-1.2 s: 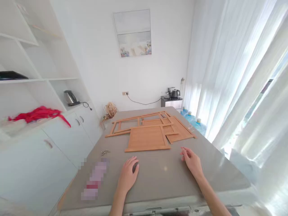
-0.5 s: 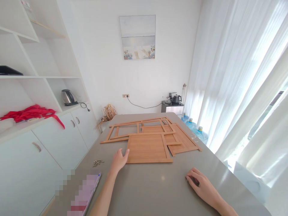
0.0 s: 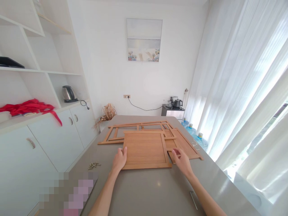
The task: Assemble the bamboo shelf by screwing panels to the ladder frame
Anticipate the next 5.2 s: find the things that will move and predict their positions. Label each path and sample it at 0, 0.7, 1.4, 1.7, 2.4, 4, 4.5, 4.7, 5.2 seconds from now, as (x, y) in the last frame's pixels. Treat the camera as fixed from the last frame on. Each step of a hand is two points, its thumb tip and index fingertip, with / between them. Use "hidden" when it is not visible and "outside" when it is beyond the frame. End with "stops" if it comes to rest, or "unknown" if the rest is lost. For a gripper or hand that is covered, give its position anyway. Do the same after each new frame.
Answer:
bamboo shelf panel: (145, 149) (170, 143) (186, 138) (185, 137) (177, 148) (185, 149) (189, 152) (194, 153) (200, 154)
bamboo shelf panel: (167, 140) (167, 140) (158, 140) (161, 143) (170, 152) (183, 163) (187, 169) (192, 168) (197, 117)
bamboo shelf panel: (183, 146) (183, 146) (183, 146) (183, 146) (183, 146) (183, 146) (203, 167) (206, 169) (229, 119)
left hand: (126, 148)/(124, 152) (157, 160)/(160, 168) (145, 137)/(142, 137) unknown
right hand: (173, 151)/(173, 151) (183, 146)/(180, 146) (198, 147)/(195, 145) (198, 146)/(195, 145) (187, 150)/(189, 149) (198, 144)/(198, 147) (202, 148)/(202, 150) (208, 147)/(206, 148) (225, 155)/(221, 148)

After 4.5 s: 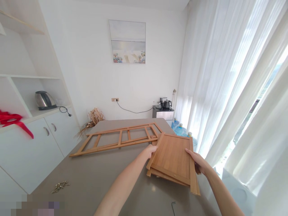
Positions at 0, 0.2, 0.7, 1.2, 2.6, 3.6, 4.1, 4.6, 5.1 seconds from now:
bamboo shelf panel: (173, 156) (178, 156) (180, 156) (133, 166) (147, 168) (172, 155) (170, 157) (174, 156) (175, 154)
bamboo shelf panel: (170, 176) (174, 175) (174, 120) (119, 141) hidden hidden hidden hidden hidden
bamboo shelf panel: (172, 180) (174, 185) hidden (87, 165) hidden hidden hidden hidden hidden
right hand: (184, 151)/(184, 152) (189, 149)/(188, 151) (199, 160)/(197, 152) (145, 188)/(155, 173) (171, 187)/(168, 172) (181, 167)/(184, 173) (196, 165)/(197, 163) (203, 165)/(202, 164) (198, 170)/(198, 163)

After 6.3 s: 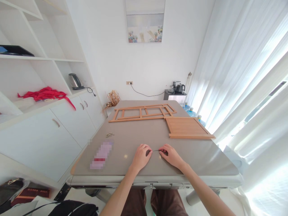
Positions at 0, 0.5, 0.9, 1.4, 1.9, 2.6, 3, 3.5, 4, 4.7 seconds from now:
metal hex key: (156, 151) (182, 141) stops
left hand: (152, 151)/(152, 152) (151, 151)/(152, 152) (151, 150)/(152, 151) (118, 136)/(119, 135) (106, 138)/(109, 132) (106, 137)/(107, 135) (106, 138)/(106, 137) (104, 137)/(105, 136) (103, 138)/(103, 139) (102, 139)/(105, 139)
right hand: (162, 152)/(159, 151) (185, 142)/(183, 142) (183, 143)/(182, 141) (156, 140)/(154, 139) (109, 135)/(110, 132) (116, 137)/(113, 138) (111, 136)/(114, 136) (112, 136)/(109, 136) (111, 137)/(109, 137) (112, 136)/(107, 138)

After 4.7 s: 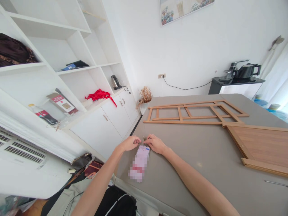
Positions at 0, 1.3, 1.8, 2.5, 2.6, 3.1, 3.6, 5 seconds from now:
left hand: (138, 144)/(141, 144) (145, 142)/(145, 143) (145, 142)/(143, 144) (145, 140)/(145, 139) (145, 140)/(145, 139) (146, 138)/(147, 138) (145, 140)/(146, 139) (145, 137)/(146, 136)
right hand: (148, 143)/(143, 144) (149, 143)/(146, 145) (149, 142)/(147, 143) (147, 140)/(146, 140) (148, 139)/(147, 140) (150, 138)/(148, 138) (151, 141)/(148, 142) (151, 138)/(150, 139)

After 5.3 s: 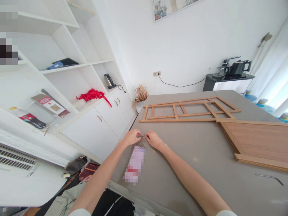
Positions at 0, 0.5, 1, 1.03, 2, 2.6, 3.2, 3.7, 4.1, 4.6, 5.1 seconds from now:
left hand: (140, 137)/(141, 137) (137, 139)/(139, 140) (134, 139)/(136, 139) (134, 139)/(136, 139) (138, 141)/(139, 141) (142, 137)/(141, 137) (142, 138)/(141, 139) (141, 138)/(140, 140) (140, 142)/(138, 146) (139, 144)/(138, 146) (140, 133)/(139, 132)
right hand: (144, 138)/(145, 136) (142, 137)/(141, 139) (141, 138)/(139, 140) (141, 138)/(140, 140) (149, 136)/(142, 137) (148, 138)/(144, 139) (146, 140)/(141, 141) (147, 140)/(142, 141) (147, 140)/(142, 141) (147, 142)/(142, 144) (149, 135)/(145, 133)

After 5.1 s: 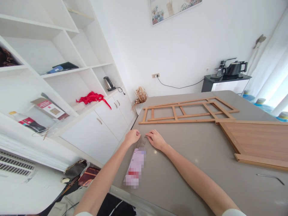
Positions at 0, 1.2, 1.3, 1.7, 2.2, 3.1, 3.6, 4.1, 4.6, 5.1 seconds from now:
left hand: (140, 135)/(139, 134) (143, 135)/(142, 134) (144, 135)/(143, 135) (143, 138)/(143, 139) (143, 137)/(144, 138) (143, 137)/(141, 139) (141, 133)/(143, 133) (141, 136)/(140, 136) (142, 137)/(143, 137) (142, 137)/(143, 137)

